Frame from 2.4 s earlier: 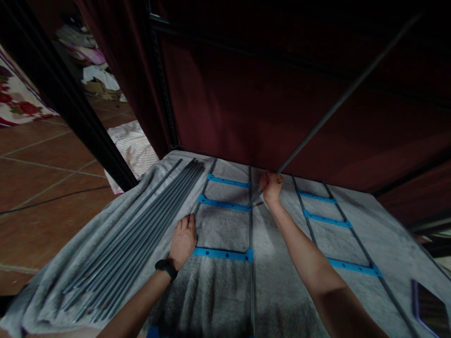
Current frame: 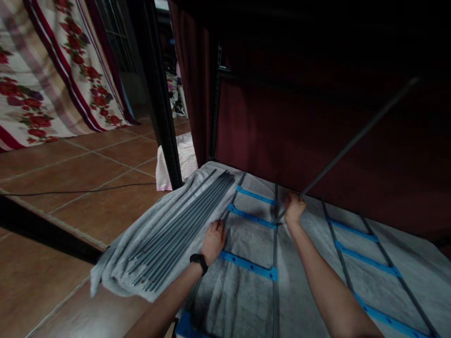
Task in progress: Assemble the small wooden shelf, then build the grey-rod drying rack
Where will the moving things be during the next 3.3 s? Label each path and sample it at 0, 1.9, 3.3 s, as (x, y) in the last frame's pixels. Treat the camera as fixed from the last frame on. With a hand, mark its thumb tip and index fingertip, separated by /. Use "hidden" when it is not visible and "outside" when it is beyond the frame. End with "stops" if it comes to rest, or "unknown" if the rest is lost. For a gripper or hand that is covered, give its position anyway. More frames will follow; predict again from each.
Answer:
grey metal rod: hidden (324, 267) (374, 172)
left hand: (221, 231)/(223, 221) (268, 324)/(270, 318) (223, 230)/(224, 222)
right hand: (291, 193)/(290, 201) (297, 270)/(292, 279) (296, 186)/(295, 194)

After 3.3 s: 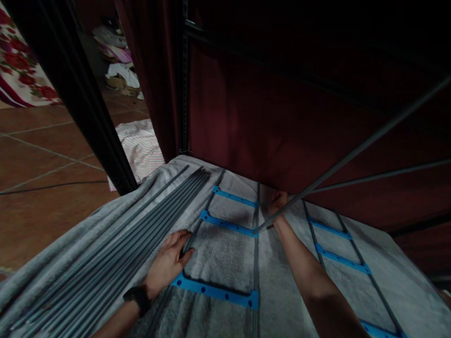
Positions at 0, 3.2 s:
grey metal rod: (345, 161) (380, 210)
grey metal rod: (366, 177) (329, 169)
left hand: (192, 249)/(193, 238) (195, 243)/(196, 226)
right hand: (281, 190)/(280, 198) (253, 315)/(251, 309)

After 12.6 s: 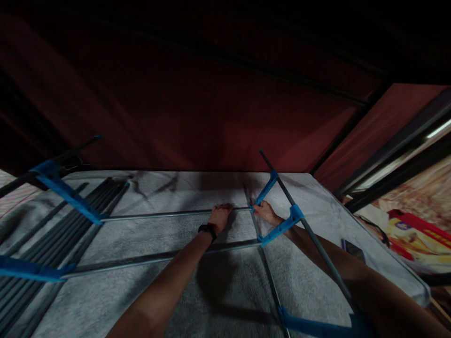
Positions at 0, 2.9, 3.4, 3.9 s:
grey side frame with blue brackets: (25, 270) outside outside outside
grey side frame with blue brackets: (300, 268) (299, 265) (307, 263) (307, 260)
grey metal rod: (176, 213) (185, 222) stops
left hand: (225, 214)/(233, 210) (68, 273)/(58, 286) (67, 279)/(62, 290) (66, 286)/(71, 289)
right hand: (252, 206)/(254, 209) (267, 256)/(273, 245) (272, 241)/(271, 237) (271, 248)/(269, 245)

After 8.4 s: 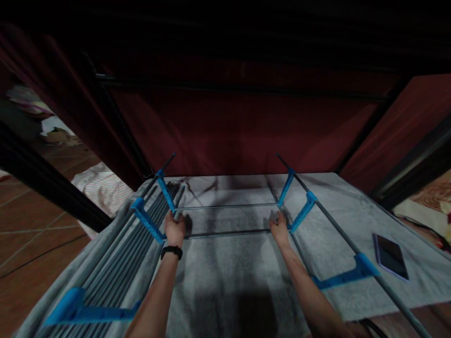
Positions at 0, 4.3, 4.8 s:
grey metal rod: hidden (230, 308) (186, 230)
right hand: (272, 223)/(277, 214) (257, 254)/(255, 256) (285, 244)/(285, 238)

